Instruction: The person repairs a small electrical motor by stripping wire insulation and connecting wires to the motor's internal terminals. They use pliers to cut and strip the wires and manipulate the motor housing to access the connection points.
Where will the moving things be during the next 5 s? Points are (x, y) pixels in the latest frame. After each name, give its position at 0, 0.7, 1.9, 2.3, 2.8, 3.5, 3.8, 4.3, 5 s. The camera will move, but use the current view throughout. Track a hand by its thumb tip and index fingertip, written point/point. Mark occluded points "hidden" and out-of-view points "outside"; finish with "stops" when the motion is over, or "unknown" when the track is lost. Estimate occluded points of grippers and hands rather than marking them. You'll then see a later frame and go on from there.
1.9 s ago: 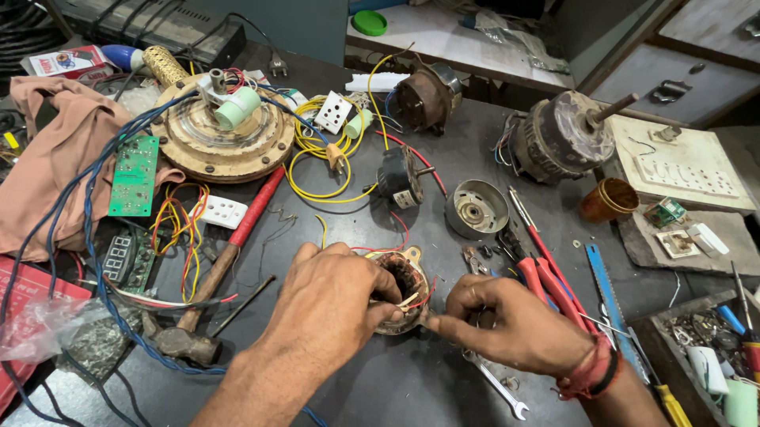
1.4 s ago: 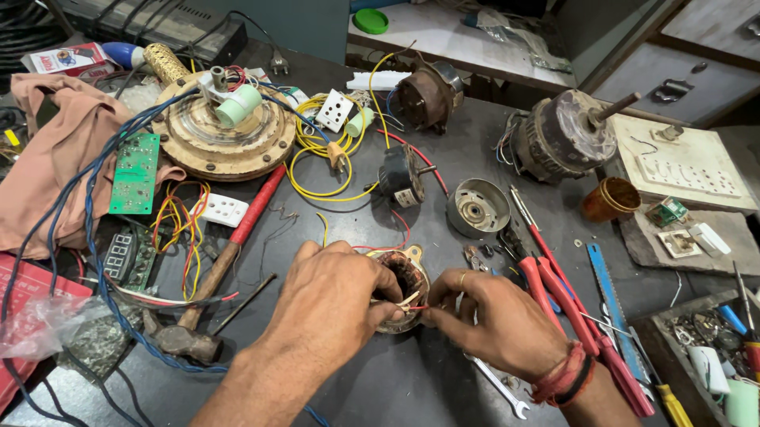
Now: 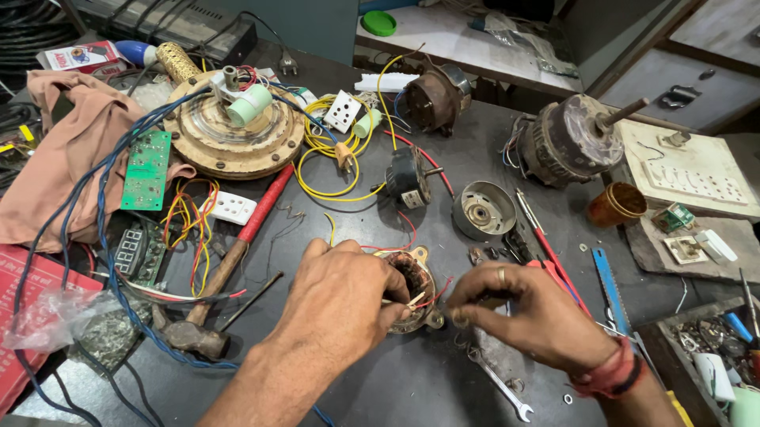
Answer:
left hand: (402, 318)/(407, 299) (402, 319)/(409, 298) (402, 310)/(401, 264) (404, 311)/(406, 262) (406, 313)/(399, 285) (405, 314)/(405, 279) stops
right hand: (458, 319)/(453, 312) (438, 278)/(428, 260) (416, 290)/(409, 273) (416, 291)/(411, 277) (416, 288)/(407, 270) (422, 288)/(413, 269) (421, 288)/(410, 270) (422, 284)/(412, 270) (437, 294)/(432, 280)

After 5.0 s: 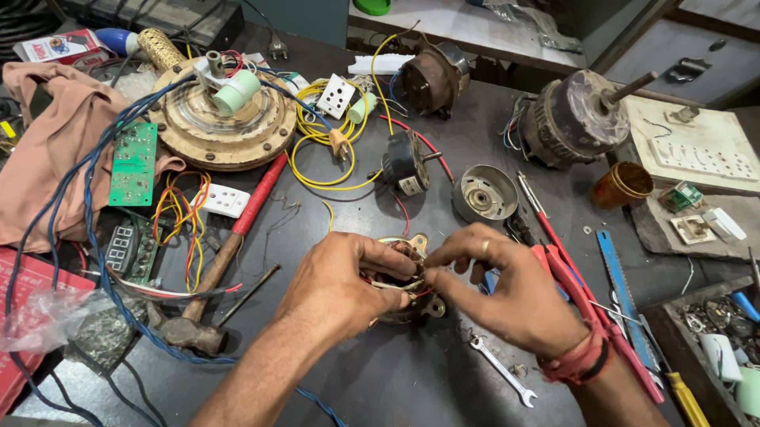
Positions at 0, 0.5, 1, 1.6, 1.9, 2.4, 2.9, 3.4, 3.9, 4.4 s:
left hand: (409, 299)/(404, 273) (401, 277)/(411, 265) (407, 272)/(408, 260) (409, 266)/(406, 258) (402, 273)/(406, 249) (413, 283)/(410, 272) (411, 285)/(407, 271) (417, 285)/(410, 270) stops
right hand: (437, 283)/(431, 269) (423, 282)/(418, 269) (427, 281)/(427, 273) (453, 274)/(449, 259) (453, 302)/(447, 298) (433, 313)/(440, 303) (429, 320)/(436, 311) (427, 319)/(435, 307) (432, 315)/(433, 304) (436, 306)/(435, 295)

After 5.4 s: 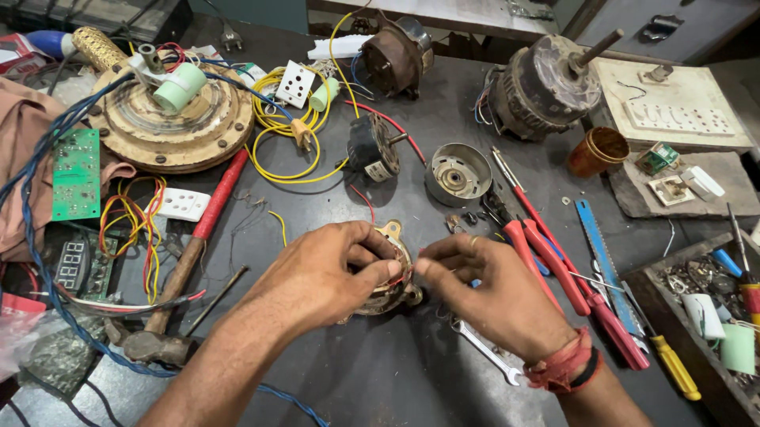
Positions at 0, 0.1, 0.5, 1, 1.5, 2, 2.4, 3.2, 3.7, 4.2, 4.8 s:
round motor housing with copper windings: (379, 273) (380, 272) (383, 269) (383, 269) (381, 267) (381, 267) (384, 266) (384, 276) (394, 263) (426, 253) (421, 245)
left hand: (400, 269)/(386, 260) (397, 263)/(387, 256) (402, 286)/(384, 269) (396, 285)/(385, 269) (397, 282)/(386, 269) (410, 272)/(407, 269) (402, 259)/(407, 261) (401, 239)/(397, 236) (381, 220)/(383, 213) (379, 256)/(369, 250) (399, 210)/(400, 213)
right hand: (425, 272)/(422, 266) (410, 281)/(409, 271) (418, 274)/(415, 271) (427, 259)/(420, 255) (415, 260)/(405, 245) (421, 246)/(407, 236) (421, 253)/(423, 246) (449, 251)/(447, 261) (422, 274)/(417, 268) (460, 255)/(448, 241) (443, 274)/(443, 266)

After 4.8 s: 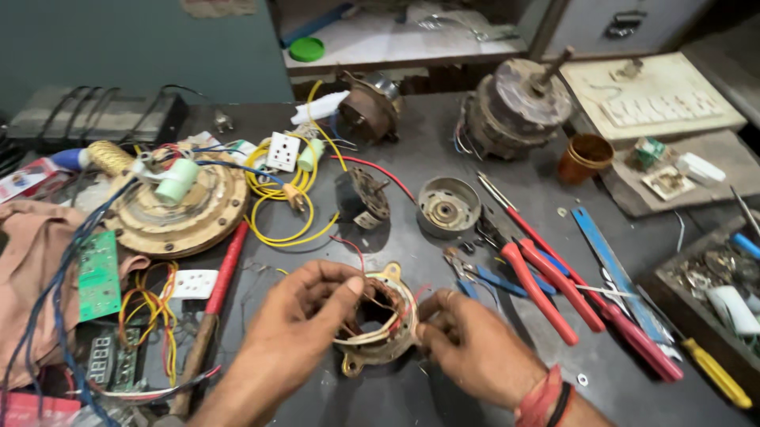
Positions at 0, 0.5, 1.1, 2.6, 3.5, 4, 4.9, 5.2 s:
round motor housing with copper windings: (375, 319) (327, 315) stops
left hand: (355, 285)/(360, 283) (400, 299)/(399, 295) (373, 278)/(368, 258) (321, 313)/(326, 296) (285, 274)/(311, 246) (313, 290)/(320, 274) (298, 285)/(303, 266) (310, 278)/(307, 258)
right hand: (415, 328)/(416, 317) (448, 310)/(448, 294) (454, 293)/(446, 281) (350, 295)/(338, 274) (364, 287)/(357, 273) (359, 290)/(351, 272) (366, 289)/(347, 275) (369, 289)/(356, 289)

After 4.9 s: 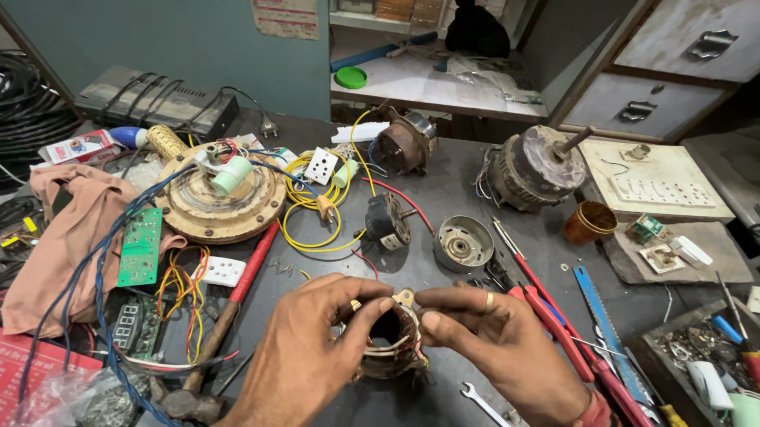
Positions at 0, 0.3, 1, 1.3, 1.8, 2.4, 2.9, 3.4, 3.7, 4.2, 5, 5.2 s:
red-handled pliers: (527, 300) (527, 300) (527, 300) (527, 300) (527, 300) (527, 300) (524, 302) (509, 276) (457, 316) (433, 321) (425, 326) (427, 325)
left hand: (381, 305)/(384, 289) (391, 302)/(388, 283) (332, 253)/(357, 249) (328, 250)/(351, 242) (340, 256)/(366, 267) (361, 264)/(382, 257) (394, 302)/(405, 300) (368, 282)/(361, 277) (354, 273)/(350, 270) (357, 293)/(354, 274) (359, 275)/(362, 262) (360, 273)/(361, 260)
right hand: (435, 325)/(414, 307) (432, 325)/(415, 321) (381, 386)/(388, 390) (417, 349)/(432, 365) (469, 315)/(470, 333) (433, 354)/(416, 355) (518, 337)/(547, 291) (503, 304)/(496, 278) (465, 336)/(454, 295) (441, 339)/(435, 290) (417, 338)/(410, 338) (418, 337)/(414, 324)

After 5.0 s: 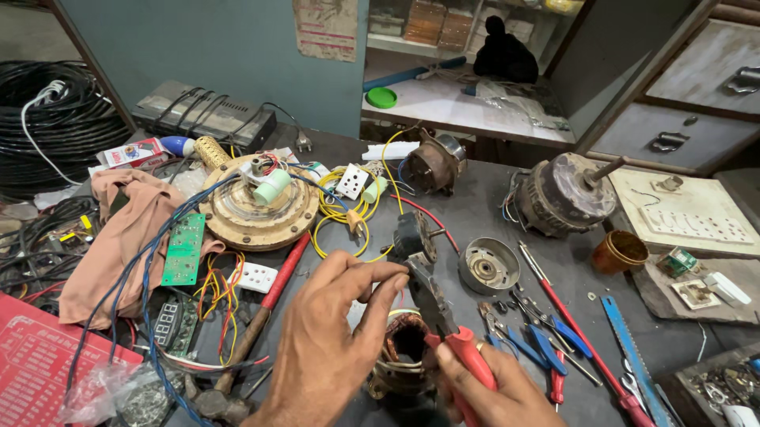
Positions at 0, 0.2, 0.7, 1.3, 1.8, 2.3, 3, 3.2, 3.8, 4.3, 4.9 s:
red-handled pliers: (455, 340) (458, 339) (458, 340) (451, 345) (458, 343) (458, 343) (472, 334) (472, 336) (456, 342) (462, 340) (549, 325)
left hand: (396, 285)/(398, 273) (396, 283)/(396, 271) (390, 273)/(403, 281) (386, 274)/(401, 294) (393, 282)/(398, 284) (392, 280)/(399, 282) (398, 283)/(394, 294) (398, 289)/(388, 294) (399, 292)/(391, 279) (402, 289)/(395, 275) (394, 277)/(393, 280)
right hand: (442, 353)/(434, 353) (443, 352)/(438, 339) (441, 357)/(435, 346) (436, 364)/(438, 338) (441, 362)/(447, 329) (444, 376)/(450, 345) (459, 345)/(487, 314) (464, 355)/(484, 317) (444, 369)/(449, 330) (447, 353)/(467, 324) (540, 337)/(573, 339)

